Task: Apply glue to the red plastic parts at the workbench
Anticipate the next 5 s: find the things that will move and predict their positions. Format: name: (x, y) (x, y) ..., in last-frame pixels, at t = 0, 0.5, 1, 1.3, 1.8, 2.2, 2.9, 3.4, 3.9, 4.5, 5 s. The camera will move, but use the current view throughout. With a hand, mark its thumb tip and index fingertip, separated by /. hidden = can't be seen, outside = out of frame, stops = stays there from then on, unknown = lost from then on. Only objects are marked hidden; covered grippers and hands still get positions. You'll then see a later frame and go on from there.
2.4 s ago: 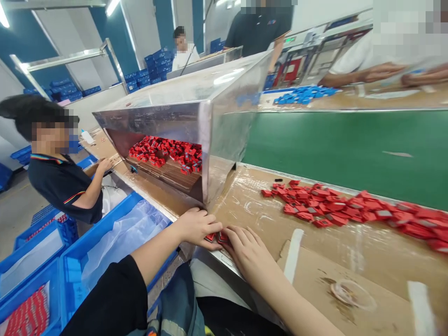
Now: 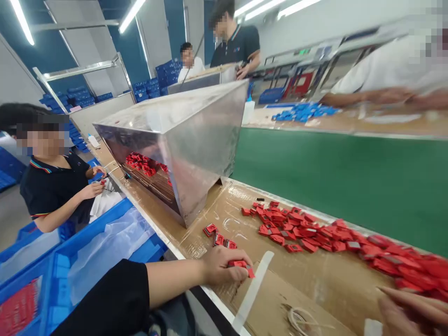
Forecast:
red plastic toy car body: (242, 269) (237, 267) (243, 272) (236, 247) (289, 234) (302, 252) (299, 252) (308, 250) (316, 265) (315, 261) (287, 218)
thin wooden glue stick: hidden hidden (383, 296) (395, 296) (351, 303) (314, 308) (311, 305) (308, 303) (359, 279) (355, 276) (342, 311)
left hand: (247, 271)/(247, 268) (247, 269)/(246, 272) (248, 256)/(245, 265) (241, 231)/(241, 244) (319, 245)/(308, 244) (326, 271)/(322, 257) (316, 267)/(318, 265) (334, 275)/(324, 249) (337, 291)/(330, 262) (336, 288)/(327, 259) (316, 237)/(296, 217)

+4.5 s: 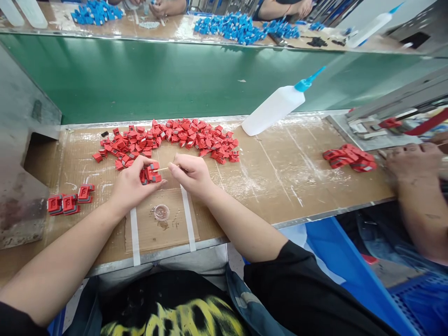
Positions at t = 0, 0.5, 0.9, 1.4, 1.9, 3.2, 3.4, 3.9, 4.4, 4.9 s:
red plastic toy car body: (150, 174) (117, 156) (110, 154) (123, 162) (135, 165) (143, 169) (148, 172) stops
thin wooden glue stick: (164, 169) (169, 201) (160, 210) stops
left hand: (164, 182)/(154, 166) (139, 158)/(123, 149) (125, 152)/(109, 145) (138, 162)/(124, 151) (151, 168)/(136, 154) (155, 174)/(150, 157) (153, 172)/(153, 156) (151, 172)/(153, 154) (157, 176)/(151, 160) (155, 177)/(150, 161)
right hand: (168, 166)/(181, 177) (169, 192)/(189, 194) (146, 171)/(145, 163) (147, 171)/(148, 168) (159, 151)/(161, 149) (147, 175)/(146, 162) (147, 174)/(145, 159) (146, 174)/(143, 162) (151, 166)/(151, 155) (151, 174)/(147, 167)

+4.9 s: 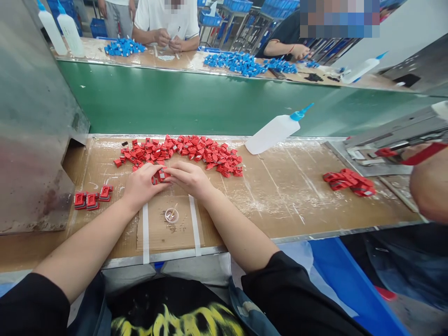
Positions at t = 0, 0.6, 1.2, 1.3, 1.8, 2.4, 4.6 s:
red plastic toy car body: (162, 175) (163, 176) (166, 174) (166, 174) (163, 172) (162, 166) (305, 180)
left hand: (168, 183)/(164, 168) (169, 182)/(165, 169) (166, 178)/(168, 165) (166, 179)/(169, 165) (175, 186)/(170, 162) (169, 174)/(169, 159) (168, 176)/(161, 160)
right hand: (166, 179)/(162, 173) (167, 179)/(161, 172) (163, 181)/(157, 164) (163, 181)/(158, 170) (164, 181)/(164, 171) (168, 167)/(160, 168) (173, 202)/(184, 207)

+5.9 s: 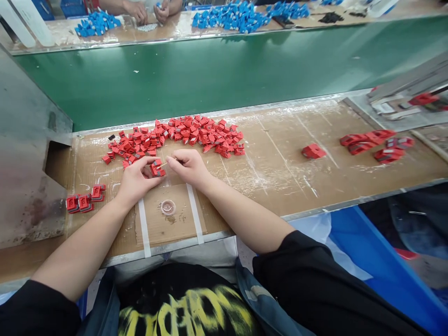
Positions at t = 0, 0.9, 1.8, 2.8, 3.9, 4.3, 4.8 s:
red plastic toy car body: (157, 169) (138, 158) (143, 160) (160, 171) (166, 169) (158, 169) (174, 159)
thin wooden glue stick: (168, 162) (169, 201) (168, 206) stops
left hand: (165, 177)/(160, 162) (153, 162)/(139, 145) (156, 163)/(144, 145) (169, 182)/(165, 164) (169, 184)/(160, 156) (170, 183)/(167, 160) (128, 150)/(135, 152)
right hand: (167, 158)/(184, 167) (167, 203)/(188, 194) (161, 155)/(159, 155) (161, 172)/(152, 166) (152, 184)/(151, 171) (149, 178)/(152, 170) (168, 166)/(170, 155)

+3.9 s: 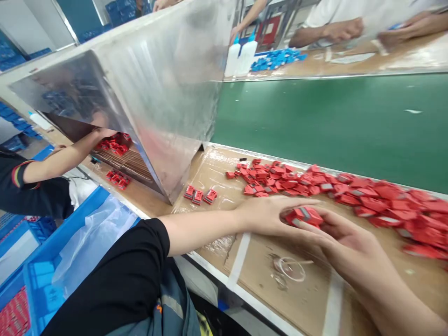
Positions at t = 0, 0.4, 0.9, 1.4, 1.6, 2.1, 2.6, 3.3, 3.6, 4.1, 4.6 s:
red plastic toy car body: (305, 217) (299, 210) (326, 213) outside hidden hidden hidden hidden hidden hidden hidden
red plastic toy car body: hidden hidden (275, 192) (296, 197) (301, 204) (300, 213) (300, 214) (296, 215) (298, 215) (291, 198) (293, 193)
thin wooden glue stick: (297, 264) (297, 264) (297, 264) (297, 264) (302, 255) (300, 255) (333, 237) (320, 222) (322, 221) (302, 254) (296, 257)
left hand: (323, 240)/(318, 200) (333, 241)/(335, 212) (292, 175)/(289, 178) (318, 202)/(317, 196) (312, 221)/(317, 196) (314, 233)/(323, 210) (309, 234)/(319, 206) (305, 233)/(317, 208) (307, 234)/(317, 208) (310, 215)/(308, 190) (308, 209)/(311, 184)
right hand: (289, 222)/(290, 207) (305, 216)/(304, 208) (318, 216)/(327, 206) outside (324, 255)/(363, 278) (316, 260)/(348, 279) (356, 237)/(377, 264) (333, 222)/(350, 245) (332, 223)/(353, 247) (305, 261)/(341, 278) (418, 242)/(416, 235)

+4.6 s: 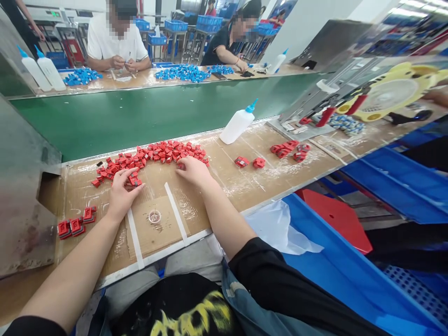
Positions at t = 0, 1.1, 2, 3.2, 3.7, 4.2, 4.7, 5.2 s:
red plastic toy car body: (134, 180) (135, 183) (137, 185) hidden hidden (139, 184) (136, 187) (144, 184)
small red plastic cover piece: (181, 166) (147, 169) hidden hidden hidden hidden hidden hidden
right hand: (179, 169)/(178, 167) (147, 164)/(143, 167) (138, 181)/(131, 178) unknown

